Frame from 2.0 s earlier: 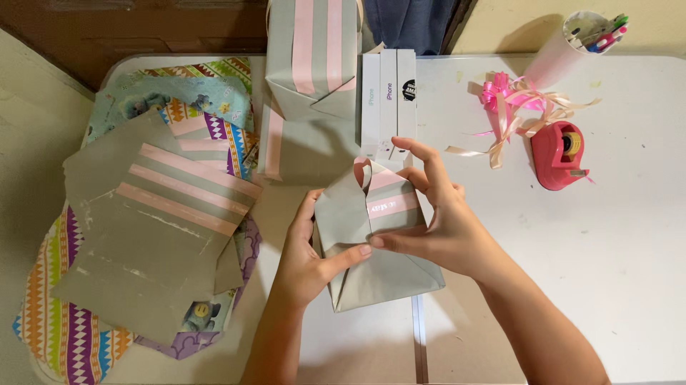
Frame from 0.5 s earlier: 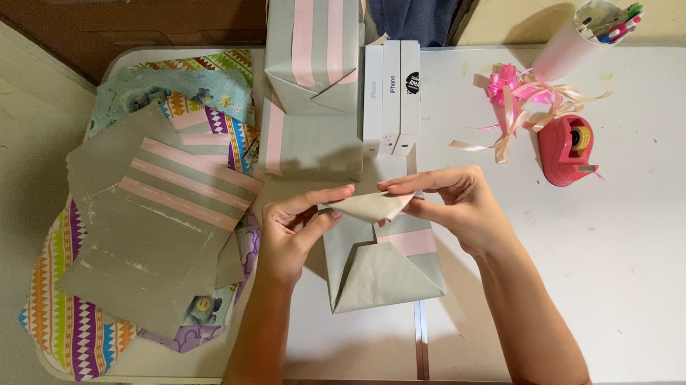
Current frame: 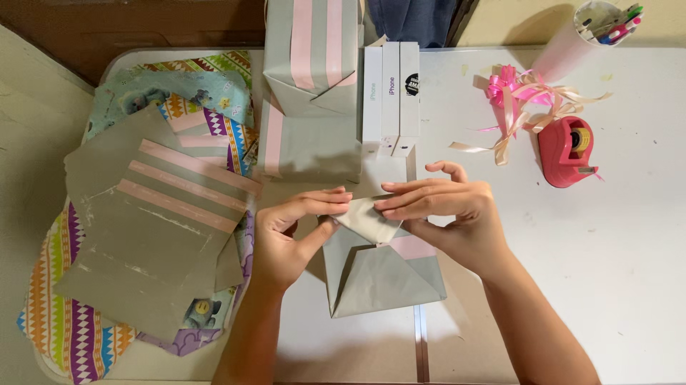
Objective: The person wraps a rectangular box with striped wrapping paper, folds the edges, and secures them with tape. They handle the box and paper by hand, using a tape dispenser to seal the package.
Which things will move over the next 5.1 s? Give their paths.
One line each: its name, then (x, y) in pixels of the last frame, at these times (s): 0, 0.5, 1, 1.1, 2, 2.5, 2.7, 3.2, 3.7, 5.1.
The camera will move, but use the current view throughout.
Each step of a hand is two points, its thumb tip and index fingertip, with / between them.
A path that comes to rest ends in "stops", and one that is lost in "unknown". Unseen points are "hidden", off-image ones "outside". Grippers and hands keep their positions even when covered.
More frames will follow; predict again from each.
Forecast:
box wrapped in grey paper with pink stripes: (382, 257) (372, 260) (363, 258) (375, 250) (380, 241) (382, 241) (384, 240) (384, 237) (395, 250) (379, 239)
left hand: (336, 223)/(346, 208) (335, 229)/(337, 232) (322, 219)/(322, 216) (329, 220)/(323, 208) (343, 241)/(318, 190) (354, 225)/(349, 188) (362, 217)/(356, 185) (364, 191)/(367, 169) (359, 347)/(349, 281) (373, 277)/(356, 271)
right hand: (402, 221)/(395, 223) (410, 271)/(389, 250) (393, 295)/(406, 224) (395, 281)/(414, 197) (398, 235)/(395, 200) (386, 234)/(365, 145) (375, 229)/(357, 154) (371, 223)/(359, 160) (475, 264)/(421, 240) (401, 261)/(416, 255)

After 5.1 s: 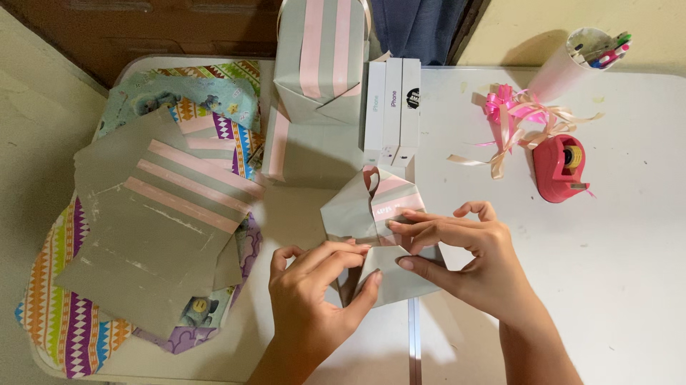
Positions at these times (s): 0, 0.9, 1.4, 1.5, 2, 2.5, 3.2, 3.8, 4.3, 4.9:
left hand: (375, 277)/(359, 270) (373, 250)/(347, 189) (369, 245)/(350, 192) (371, 237)/(355, 187) (371, 239)/(363, 197) (370, 244)/(368, 205) (371, 244)/(371, 229) (365, 257)/(368, 241) (371, 297)/(370, 243) (379, 278)/(367, 233)
right hand: (403, 262)/(417, 257) (387, 250)/(414, 151) (382, 239)/(391, 151) (383, 237)/(385, 161) (382, 240)/(381, 197) (394, 245)/(378, 198) (391, 276)/(385, 242) (395, 299)/(382, 241) (399, 304)/(382, 256) (559, 193)/(586, 174)

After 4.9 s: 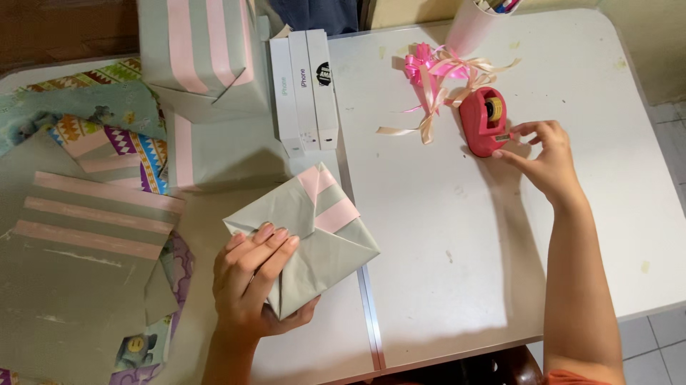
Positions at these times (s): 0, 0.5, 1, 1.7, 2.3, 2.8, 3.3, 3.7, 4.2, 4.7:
left hand: (314, 285)/(292, 241) (314, 285)/(292, 243) (312, 284)/(292, 242) (314, 284)/(294, 242) (318, 288)/(295, 244) (314, 286)/(292, 244) (312, 284)/(290, 246) (313, 285)/(292, 245) (316, 283)/(293, 243) (335, 281)/(304, 232)
right hand: (494, 155)/(516, 132) (504, 126)/(504, 133) (514, 134)/(508, 143) (505, 141)/(504, 149) (524, 139)/(514, 153) (507, 133)/(504, 146) (506, 136)/(503, 152) (505, 140)/(506, 146) (503, 144)/(506, 149) (504, 149)/(492, 153)

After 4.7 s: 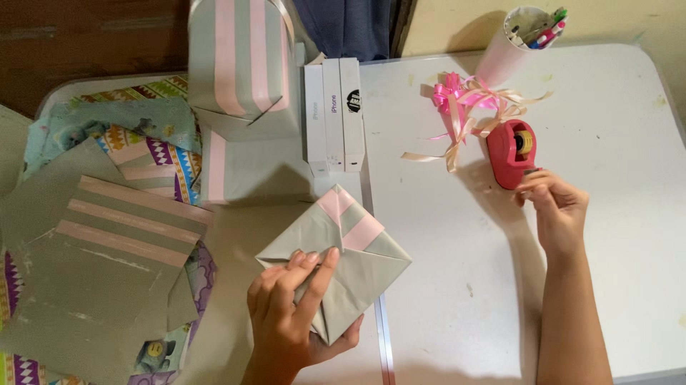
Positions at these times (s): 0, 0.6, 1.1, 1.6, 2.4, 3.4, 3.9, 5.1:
box wrapped in grey paper with pink stripes: (333, 261) (338, 262) (331, 267) (328, 270) (333, 264) (393, 246) (399, 235) (349, 253)
left hand: (357, 308)/(331, 257) (361, 314)/(335, 256) (362, 317)/(311, 263) (361, 317)/(310, 268) (357, 317)/(337, 261) (339, 311)/(323, 260) (328, 283)/(307, 250) (359, 319)/(336, 275)
right hand: (531, 184)/(519, 188) (381, 249)/(370, 242) (346, 262)/(359, 223) (323, 263)/(346, 231) (375, 270)/(387, 219) (412, 297)/(401, 216) (392, 280)/(375, 237) (406, 304)/(417, 190)

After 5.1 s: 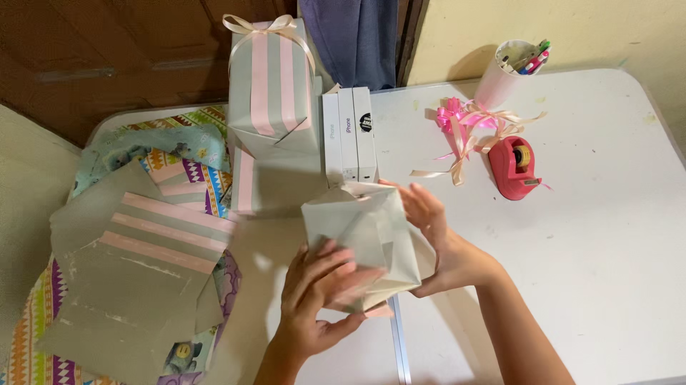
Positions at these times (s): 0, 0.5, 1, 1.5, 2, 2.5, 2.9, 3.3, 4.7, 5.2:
box wrapped in grey paper with pink stripes: (360, 246) (367, 233) (367, 230) (365, 229) (371, 237) (365, 235) (367, 238) (362, 234) (352, 234) (352, 234)
left hand: (370, 307)/(348, 264) (358, 285)/(347, 266) (358, 261)/(319, 210) (362, 244)/(337, 173) (356, 244)/(352, 205) (353, 239)/(353, 220) (349, 243)/(351, 233) (361, 310)/(352, 232) (349, 281)/(345, 231) (351, 282)/(345, 231)
right hand: (413, 295)/(419, 187) (396, 278)/(391, 247) (387, 258)/(396, 254) (384, 243)/(426, 155) (389, 235)/(363, 200) (393, 253)/(364, 223) (365, 299)/(361, 229) (368, 289)/(362, 237) (527, 175)/(528, 177) (536, 176)/(532, 181)

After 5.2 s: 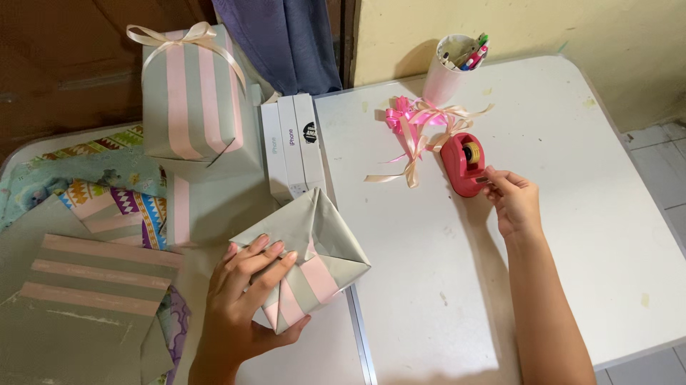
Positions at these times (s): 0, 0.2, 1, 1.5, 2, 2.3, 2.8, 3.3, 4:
left hand: (305, 310)/(291, 259) (304, 309)/(291, 257) (305, 304)/(289, 253) (307, 309)/(298, 255) (348, 301)/(308, 257) (344, 305)/(307, 255) (342, 305)/(308, 255) (338, 305)/(304, 257) (336, 300)/(301, 255)
right hand: (488, 169)/(485, 175) (488, 174)/(484, 179) (483, 182)/(483, 190) (481, 185)/(484, 190) (480, 185)/(482, 188) (479, 184)/(480, 187) (477, 186)/(477, 189) (481, 173)/(479, 187) (476, 177)/(478, 189)

